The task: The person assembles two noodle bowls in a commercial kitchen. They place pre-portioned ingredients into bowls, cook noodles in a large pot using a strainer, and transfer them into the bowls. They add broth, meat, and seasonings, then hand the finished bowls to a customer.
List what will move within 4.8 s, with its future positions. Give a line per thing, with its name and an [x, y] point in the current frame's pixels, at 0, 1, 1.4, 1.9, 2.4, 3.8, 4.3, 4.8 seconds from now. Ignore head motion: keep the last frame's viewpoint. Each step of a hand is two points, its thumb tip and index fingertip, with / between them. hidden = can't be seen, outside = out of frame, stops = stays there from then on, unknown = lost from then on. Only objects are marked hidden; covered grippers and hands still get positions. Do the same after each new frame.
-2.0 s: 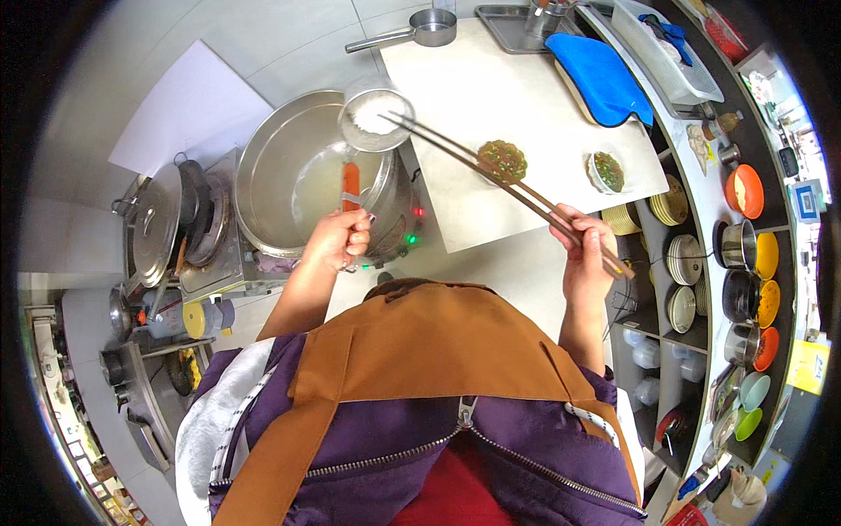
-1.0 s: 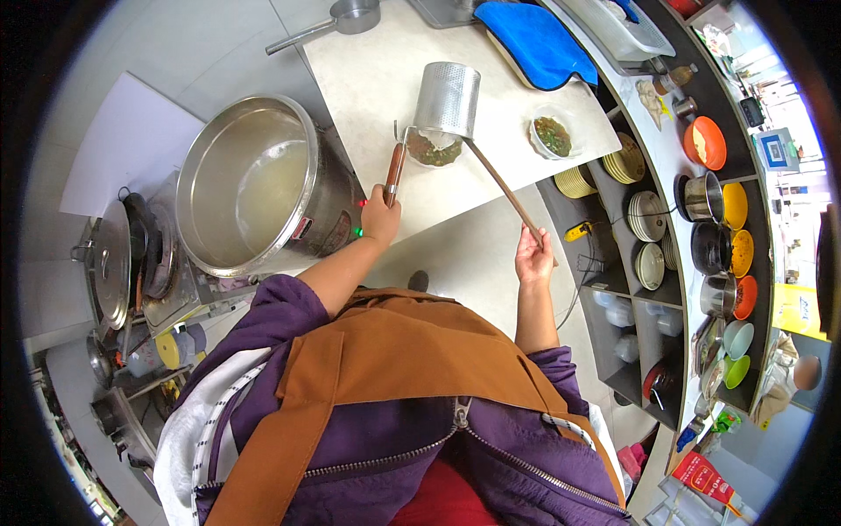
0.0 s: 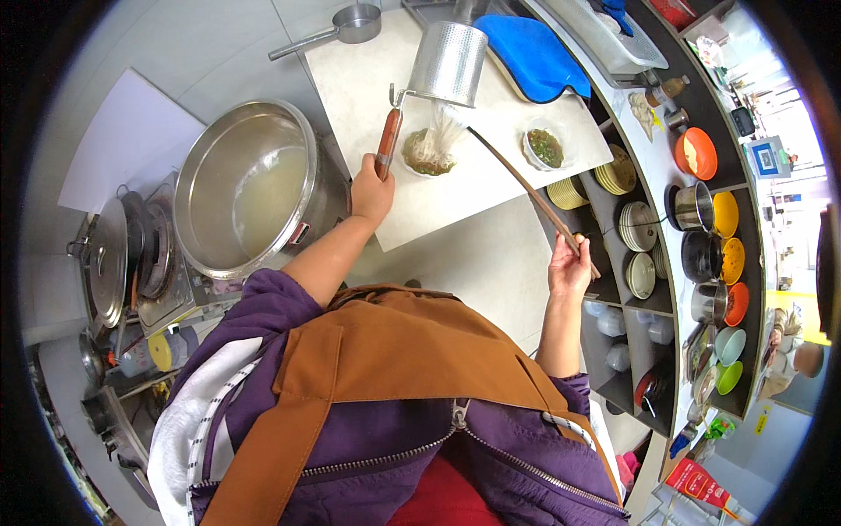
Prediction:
metal noodle strainer with wooden handle: [447, 64] [439, 76] [441, 77] [448, 99] [427, 81] [437, 111] [441, 112] [437, 102]
long wooden chopsticks: [534, 195] [518, 194] [574, 180] [546, 154] [550, 186] [505, 158] [522, 197] [520, 187]
left hand: [387, 170]/[378, 164] [380, 181]/[370, 174] [382, 186]/[372, 180] [378, 188]/[372, 185] [411, 164]/[404, 172] [413, 208]/[400, 199] [408, 209]/[394, 197] [404, 208]/[387, 194]
right hand: [588, 240]/[579, 240] [572, 211]/[564, 210] [634, 206]/[621, 203] [588, 166]/[576, 162] [633, 242]/[615, 235] [522, 163]/[515, 166] [546, 201]/[536, 204] [550, 200]/[537, 197]

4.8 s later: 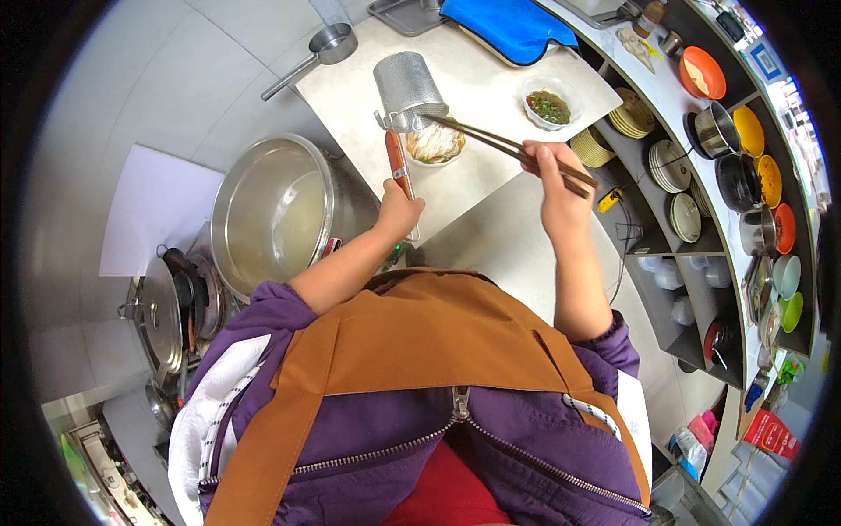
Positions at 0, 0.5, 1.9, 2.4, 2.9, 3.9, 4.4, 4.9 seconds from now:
metal noodle strainer with wooden handle: [409, 92] [412, 89] [319, 37] hidden hidden [315, 39] stops
metal noodle strainer with wooden handle: hidden hidden hidden [344, 226] [335, 212] [271, 218] [275, 227] [263, 214]
long wooden chopsticks: [510, 147] [496, 148] [472, 114] [448, 105] [433, 108] [452, 120] [399, 145] [384, 155]
left hand: [419, 201]/[401, 191] [418, 197]/[400, 187] [292, 24]/[314, 29] [334, 250]/[331, 251] [340, 221]/[340, 223] [297, 254]/[296, 256] [282, 249]/[280, 252] [282, 251]/[281, 252]
right hand: [543, 151]/[530, 152] [537, 150]/[525, 152] [539, 121]/[529, 129] [511, 91]/[499, 100] [499, 93]/[488, 102] [562, 131]/[541, 134] [505, 148]/[483, 153] [485, 159]/[464, 165]

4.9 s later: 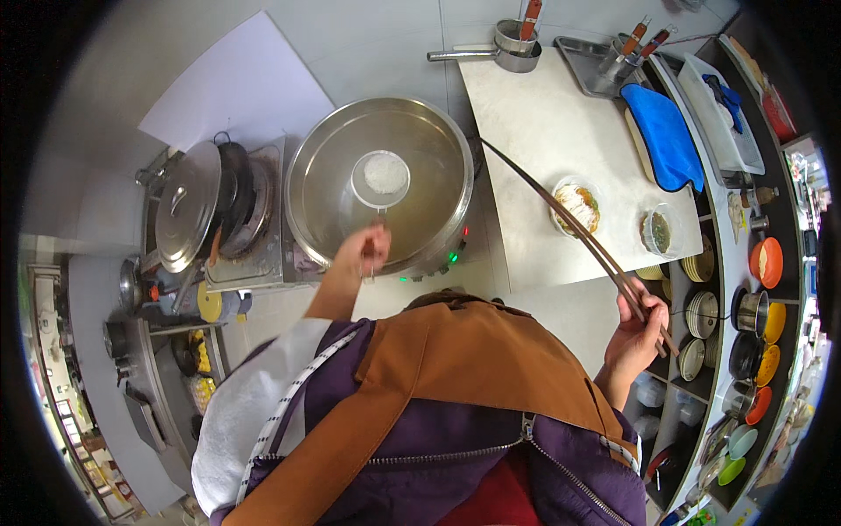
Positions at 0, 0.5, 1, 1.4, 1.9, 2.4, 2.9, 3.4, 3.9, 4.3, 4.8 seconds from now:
metal noodle strainer with wooden handle: [381, 178] [379, 182] [363, 165] [341, 130] [358, 146] [361, 150] [358, 156] [373, 174] [370, 171] [368, 138] [398, 161]
long wooden chopsticks: [587, 238] [584, 236] [583, 240] [572, 235] [574, 237] [576, 240] [579, 243] [577, 253] [582, 261] [617, 257] [673, 278]
left hand: [382, 226]/[380, 226] [379, 240]/[374, 245] [357, 230]/[357, 235] [331, 229]/[333, 233] [342, 232]/[341, 238] [345, 232]/[343, 237] [336, 227]/[335, 232] [362, 220]/[355, 224] [363, 221]/[357, 227] [369, 218]/[367, 224] [397, 214]/[396, 220]
right hand: [663, 306]/[646, 298] [660, 307]/[641, 296] [656, 307]/[635, 296] [651, 297]/[629, 287] unknown

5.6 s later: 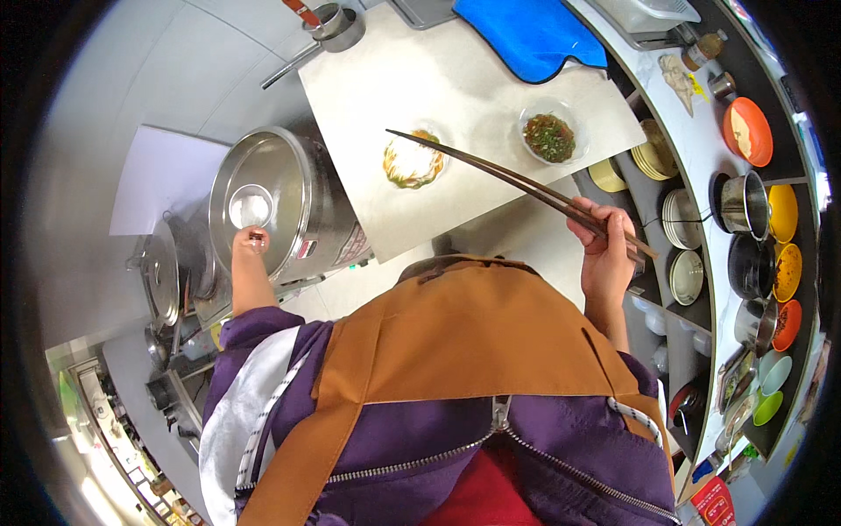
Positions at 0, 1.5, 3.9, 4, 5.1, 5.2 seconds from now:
metal noodle strainer with wooden handle: [250, 208] [562, 99] [573, 95] [570, 98] [565, 87] [545, 76]
long wooden chopsticks: [528, 185] [615, 202] [666, 182] [668, 182] [697, 237] [694, 207]
left hand: [255, 226]/[256, 233] [519, 185]/[507, 177] [508, 168]/[499, 162] [507, 171]/[498, 165] [536, 141]/[528, 151] [510, 129]/[505, 140]
right hand: [616, 214]/[596, 213] [644, 252]/[638, 247] [713, 210]/[702, 202] [703, 200]/[693, 192] [747, 313]/[735, 297] [752, 306]/[739, 291]

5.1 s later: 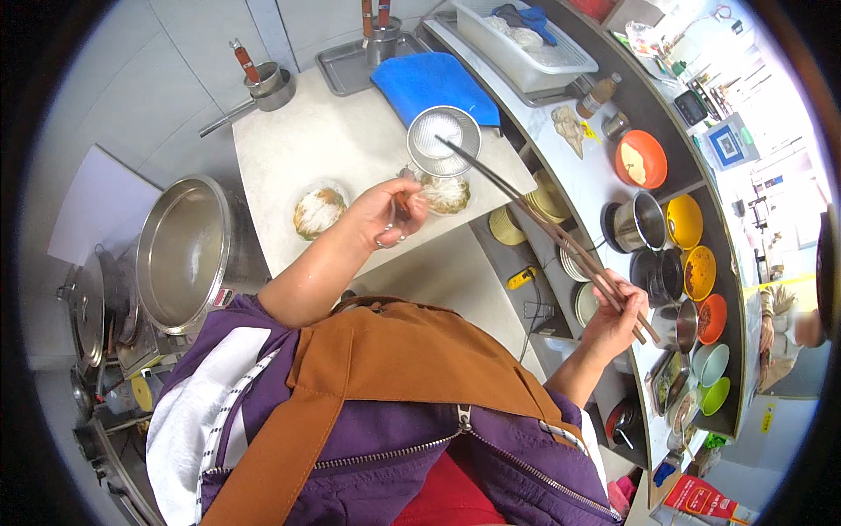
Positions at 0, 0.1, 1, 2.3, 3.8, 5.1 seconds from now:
metal noodle strainer with wooden handle: [443, 139] [427, 133] [303, 106] stops
long wooden chopsticks: [552, 230] [549, 210] [422, 86] [367, 102] hidden hidden
black cooker control knob: hidden hidden hidden [261, 287] [314, 273] hidden
left hand: [416, 185]/[409, 193] [394, 176]/[390, 186] [277, 79]/[298, 92] [221, 356]/[229, 360] [282, 326]/[280, 326] [286, 351]/[289, 359]
right hand: [640, 298]/[624, 289] [645, 293]/[629, 284] [477, 124]/[458, 119] [320, 337]/[320, 345] [311, 272]/[311, 269] [328, 327]/[331, 323]

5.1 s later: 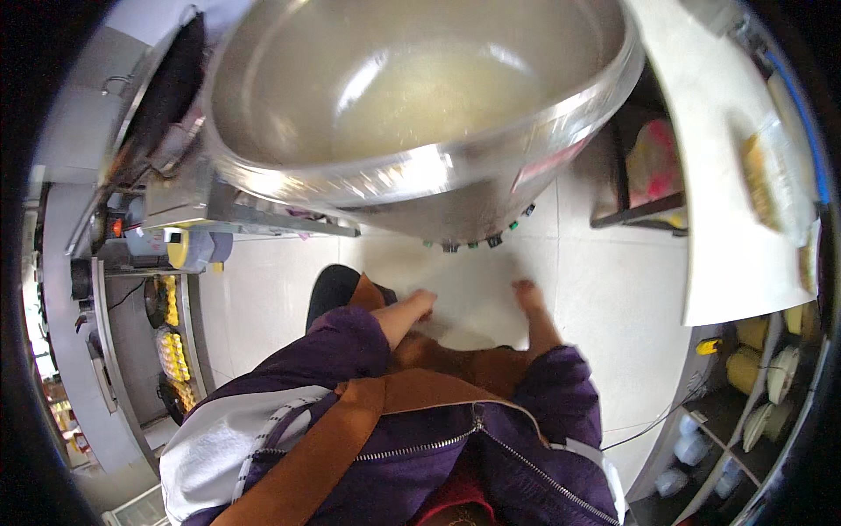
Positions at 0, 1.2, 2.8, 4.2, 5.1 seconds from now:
clear plastic bowl with seasoning: [773, 178] [773, 178] [773, 178] [758, 470] hidden
large steel pot lid: [142, 92] [166, 116] [408, 30] hidden hidden
left hand: [436, 291]/[432, 303] [145, 107]/[147, 108] outside [776, 390]/[754, 399] unknown
right hand: [510, 286]/[514, 283] [484, 391]/[487, 397] outside/[515, 525] [723, 498]/[717, 478] unknown

